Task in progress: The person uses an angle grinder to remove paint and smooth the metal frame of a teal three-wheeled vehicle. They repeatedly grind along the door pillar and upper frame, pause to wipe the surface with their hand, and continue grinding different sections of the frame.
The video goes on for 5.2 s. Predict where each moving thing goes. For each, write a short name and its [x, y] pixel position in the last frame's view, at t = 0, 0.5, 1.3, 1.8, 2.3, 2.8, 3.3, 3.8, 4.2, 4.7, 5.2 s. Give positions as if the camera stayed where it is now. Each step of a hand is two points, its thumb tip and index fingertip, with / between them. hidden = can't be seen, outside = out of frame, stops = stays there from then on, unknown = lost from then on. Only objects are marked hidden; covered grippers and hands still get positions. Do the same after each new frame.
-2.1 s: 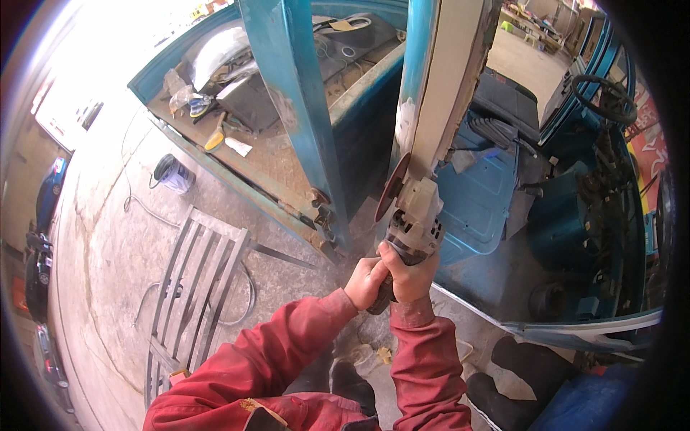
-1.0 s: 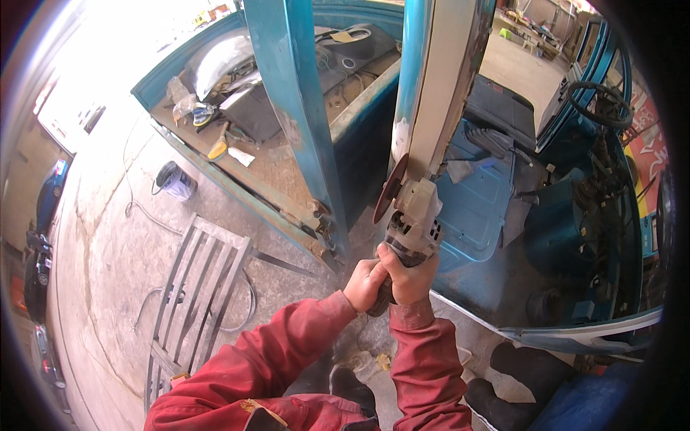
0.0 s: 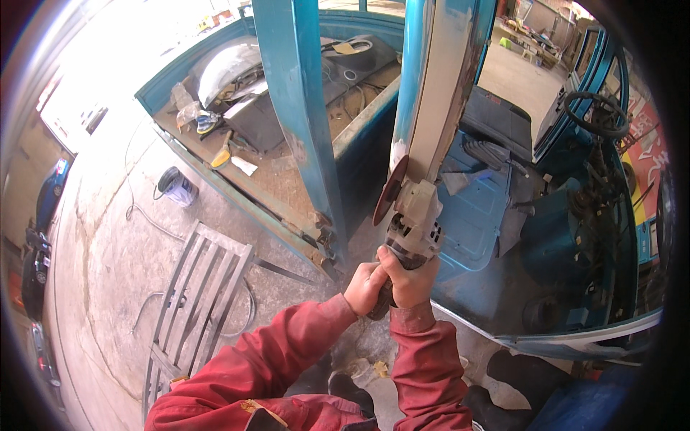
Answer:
angle grinder: [411, 235] [413, 231] [416, 224] [420, 216] [425, 209] [431, 202] [434, 193] [440, 183] [442, 177] [446, 169] [450, 159]
left hand: [387, 262]/[397, 276] [389, 259]/[399, 274] [390, 254]/[402, 268] [392, 248]/[404, 264] [395, 244]/[406, 262] [398, 240]/[409, 259] [401, 233]/[414, 252] [404, 226]/[418, 246] [406, 221]/[420, 243] [409, 218]/[425, 236] [409, 207]/[425, 233]
right hand: [382, 250]/[396, 231] [383, 247]/[399, 225] [386, 240]/[401, 218] [386, 235]/[399, 214] [389, 230]/[405, 202] [391, 221]/[406, 197] [394, 213]/[410, 187] [396, 204]/[413, 179] [399, 197]/[417, 172] [400, 189]/[418, 164] [403, 178]/[421, 152]

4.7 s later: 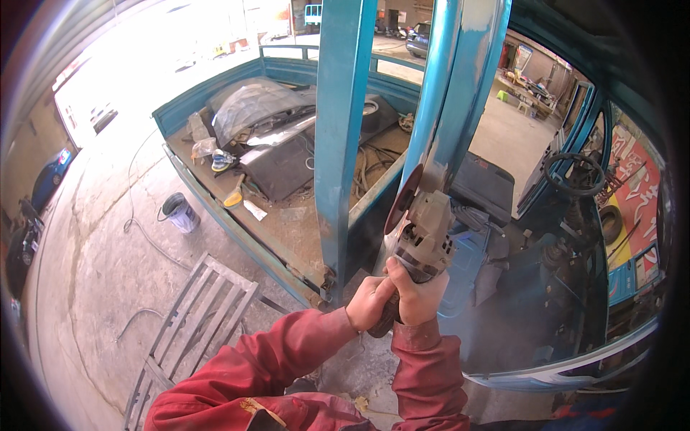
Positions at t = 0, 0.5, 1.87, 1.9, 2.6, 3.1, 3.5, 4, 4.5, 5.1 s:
angle grinder: [422, 248] [424, 243] [425, 346] [423, 350] [363, 389] [348, 394] [341, 392] [333, 396] [331, 391] [345, 406]
left hand: [394, 278]/[404, 290] [394, 271]/[405, 288] [402, 357]/[400, 367] [398, 363]/[397, 373] [332, 407]/[331, 400] [301, 421]/[317, 395] [293, 416]/[313, 398] [283, 414]/[305, 397] [269, 408]/[296, 392] [267, 382]/[273, 375]
right hand: [390, 262]/[403, 246] [392, 257]/[405, 240] [408, 342]/[416, 335] [405, 348]/[413, 341] [355, 386]/[357, 387] [342, 390]/[346, 391] [336, 389]/[340, 389] [331, 393]/[333, 394] [335, 385]/[334, 386] [360, 399]/[359, 399]

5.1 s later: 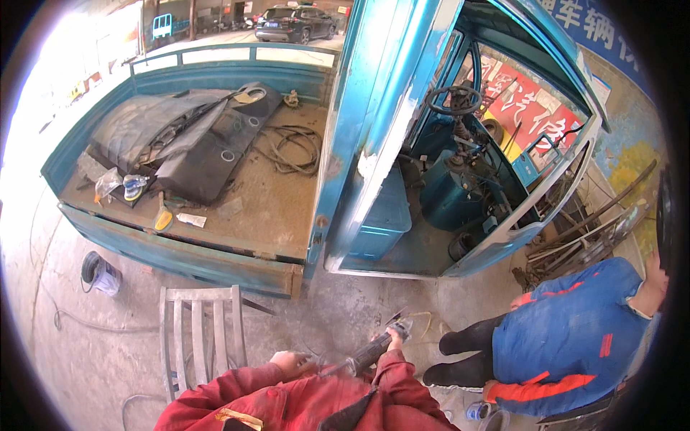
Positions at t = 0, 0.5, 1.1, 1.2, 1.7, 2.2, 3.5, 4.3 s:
angle grinder: [381, 344] [392, 341] [419, 327] [422, 325] [424, 322] [425, 325] [427, 342] [407, 339]
left hand: [314, 366]/[310, 359] [319, 357]/[315, 348] [398, 221]/[382, 191] [406, 193]/[387, 166] [397, 196]/[385, 179] [391, 223]/[370, 207] [373, 255]/[355, 233] [387, 336]/[376, 318]
right hand: [389, 328]/[385, 331] [399, 324]/[394, 329] [420, 313]/[416, 320] [423, 311]/[419, 319] [424, 310]/[421, 318] [423, 318]/[420, 325] [426, 332]/[421, 341] [406, 328]/[402, 336]

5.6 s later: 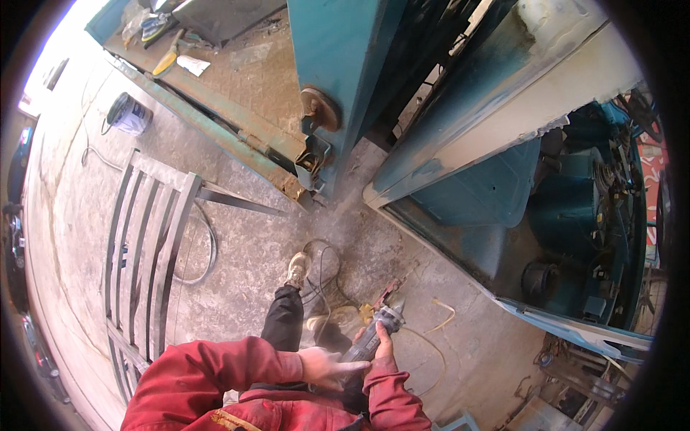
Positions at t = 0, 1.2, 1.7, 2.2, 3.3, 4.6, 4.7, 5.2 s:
angle grinder: [377, 330] [382, 265] [403, 238] [411, 228] stops
left hand: [340, 391]/[368, 364] [359, 295]/[369, 292] [381, 271]/[382, 272] [391, 260]/[385, 261] [389, 260]/[383, 256] [391, 259]/[386, 252] stops
right hand: [377, 324]/[370, 323] [360, 284]/[365, 276] [376, 253]/[392, 234] [383, 242]/[397, 221] stops

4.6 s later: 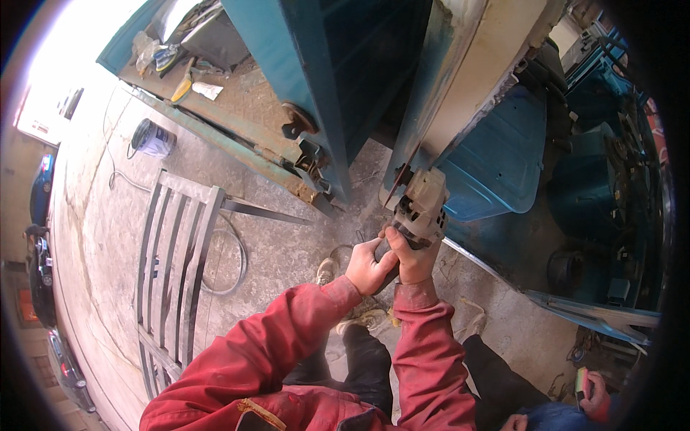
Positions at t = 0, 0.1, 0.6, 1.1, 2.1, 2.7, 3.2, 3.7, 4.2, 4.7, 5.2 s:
angle grinder: [416, 218] [417, 217] [415, 217] [418, 216] [419, 215] [421, 212] [415, 220] [418, 216] [421, 212] [426, 208] [429, 202]
right hand: [387, 233]/[398, 214] [387, 232]/[398, 213] [386, 231]/[398, 213] [387, 230]/[398, 212] [388, 230]/[401, 209] [391, 228]/[406, 207] [387, 236]/[399, 218] [389, 231]/[402, 212] [389, 230]/[402, 209] [391, 227]/[406, 205] [392, 225]/[407, 201]

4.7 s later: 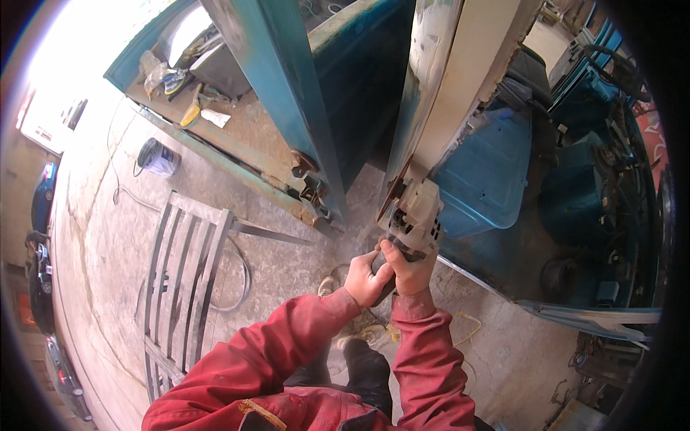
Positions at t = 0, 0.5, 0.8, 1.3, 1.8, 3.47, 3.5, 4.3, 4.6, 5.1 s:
angle grinder: [412, 228] [414, 224] [415, 223] [418, 219] [423, 215] [435, 193] [435, 193] [444, 179] [449, 174] [461, 156]
left hand: [392, 262]/[393, 259] [396, 260]/[394, 257] [397, 260]/[395, 256] [400, 257]/[398, 256] [403, 256]/[402, 253] [411, 244]/[410, 243] [411, 244]/[410, 243] [416, 237]/[417, 235] [417, 234]/[419, 236] [429, 226]/[425, 234]
right hand: [381, 246]/[394, 227] [382, 244]/[394, 224] [382, 242]/[398, 218] [385, 239]/[401, 214] [387, 236]/[403, 210] [400, 214]/[413, 197] [400, 213]/[413, 196] [405, 201]/[417, 184] [407, 196]/[421, 176] [418, 180]/[431, 163]

